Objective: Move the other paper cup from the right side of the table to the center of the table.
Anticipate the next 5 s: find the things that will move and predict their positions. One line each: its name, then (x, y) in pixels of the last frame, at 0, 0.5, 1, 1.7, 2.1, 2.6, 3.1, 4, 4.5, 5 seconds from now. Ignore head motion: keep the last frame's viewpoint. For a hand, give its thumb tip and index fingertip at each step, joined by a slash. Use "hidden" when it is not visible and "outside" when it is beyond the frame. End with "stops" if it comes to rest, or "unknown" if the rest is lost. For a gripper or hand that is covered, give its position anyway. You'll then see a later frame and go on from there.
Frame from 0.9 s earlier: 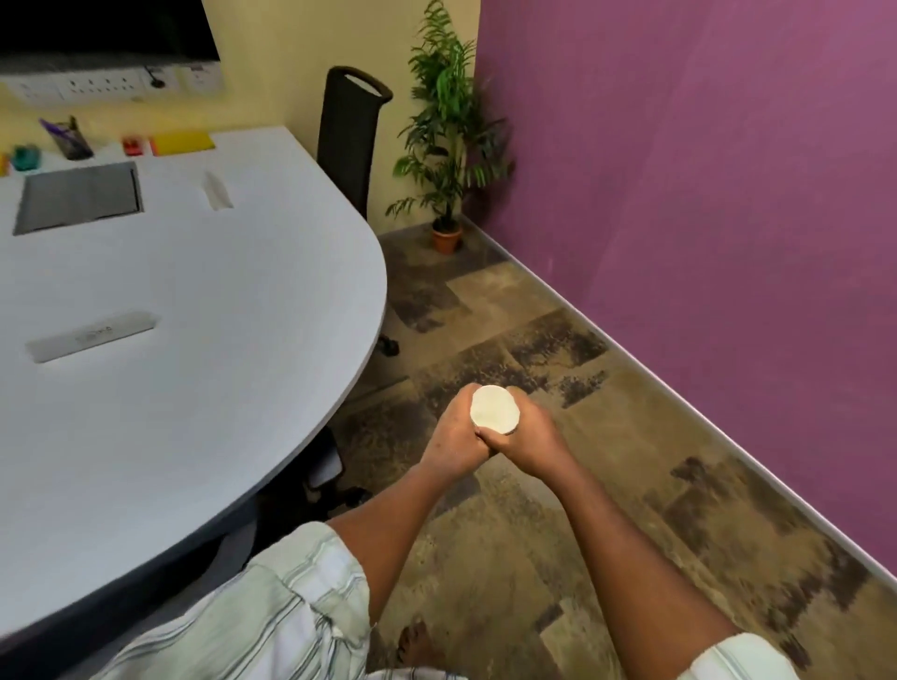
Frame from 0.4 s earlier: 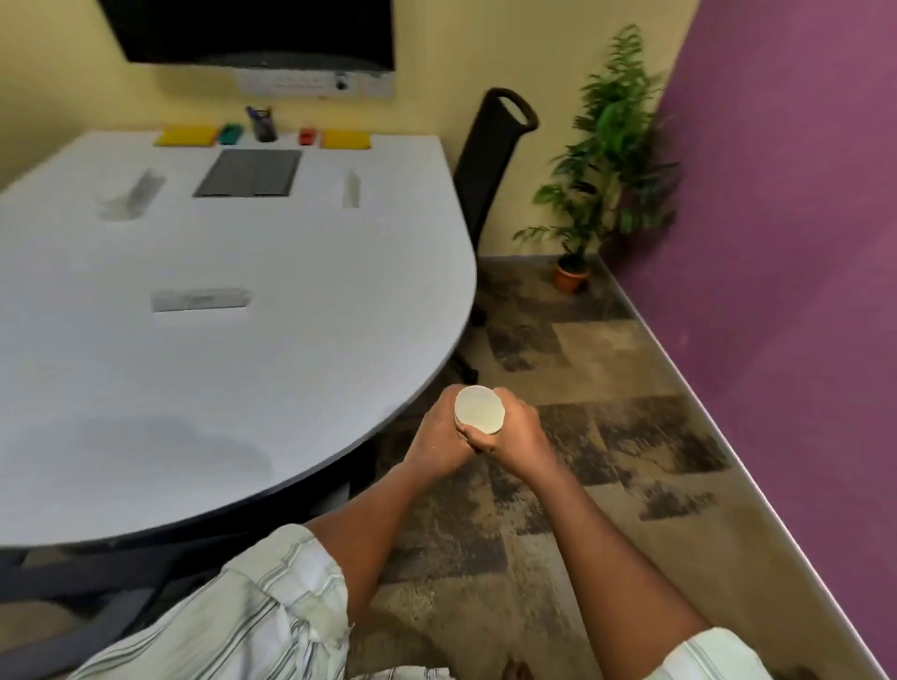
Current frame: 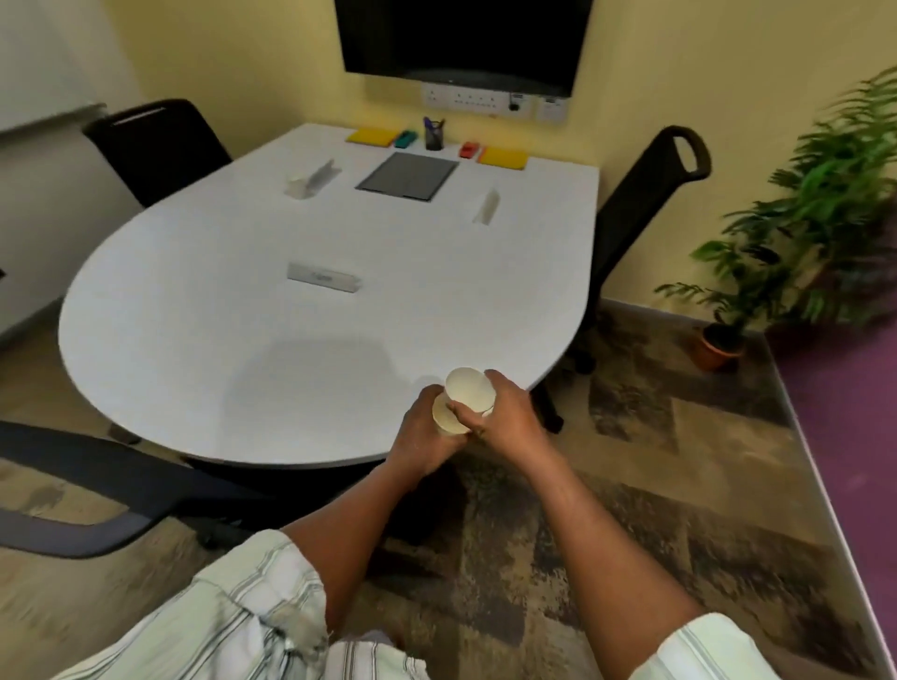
white paper cup: (469, 391) (419, 294) (379, 254) (372, 266) (370, 269) (367, 274) stops
white paper cup: (447, 415) (405, 331) (368, 299) (354, 293) (354, 292) (352, 293) (358, 289) (493, 312) (613, 309) (699, 288)
left hand: (485, 432)/(459, 389) (419, 344)/(398, 323) (383, 311)/(352, 290) (372, 299)/(337, 286) (370, 300)/(336, 285) (368, 301)/(334, 287) (376, 298)/(342, 283) (505, 316)/(489, 303) (586, 306)/(591, 311) (665, 289)/(672, 297)
right hand: (444, 402)/(470, 386) (397, 293)/(423, 290) (363, 252)/(389, 247) (365, 267)/(384, 254) (363, 270)/(381, 258) (362, 275)/(379, 262) (381, 272)/(396, 251) (481, 331)/(499, 298) (607, 324)/(626, 291) (689, 302)/(709, 270)

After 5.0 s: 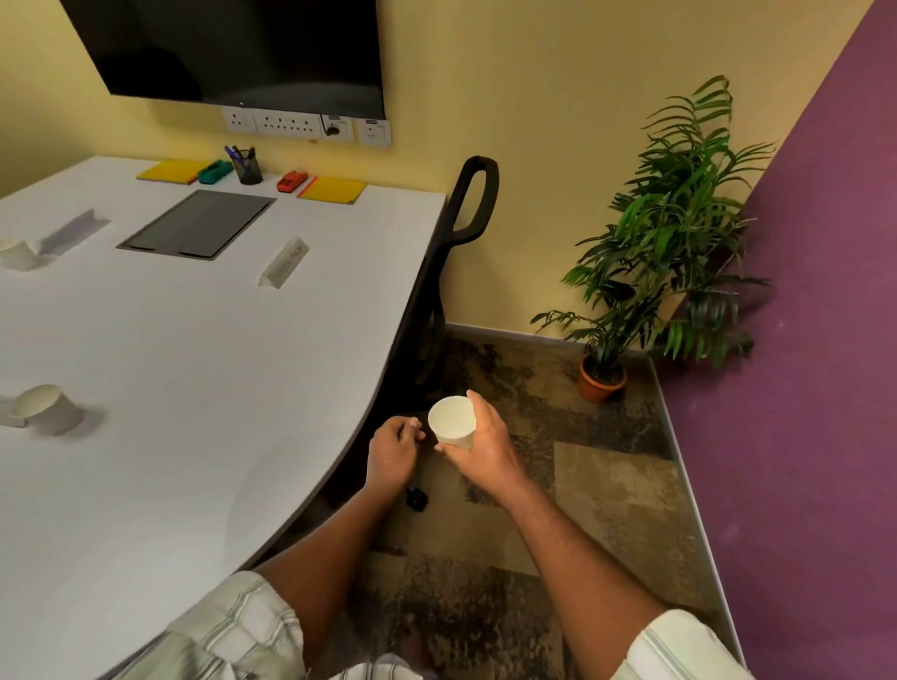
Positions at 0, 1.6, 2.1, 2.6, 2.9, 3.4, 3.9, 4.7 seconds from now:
white paper cup: (453, 421) (534, 184) (498, 160) (425, 155) (407, 169) (377, 193) (326, 208) (301, 225)
left hand: (411, 422)/(423, 432) (519, 180)/(523, 182) (484, 156)/(484, 159) (419, 151)/(412, 155) (404, 167)/(398, 173) (377, 199)/(370, 205) (358, 208)/(337, 216) (344, 222)/(328, 232)
right hand: (436, 447)/(470, 389) (530, 194)/(539, 175) (499, 162)/(497, 154) (430, 165)/(423, 146) (412, 178)/(400, 160) (386, 202)/(369, 186) (336, 215)/(317, 201) (315, 233)/(295, 213)

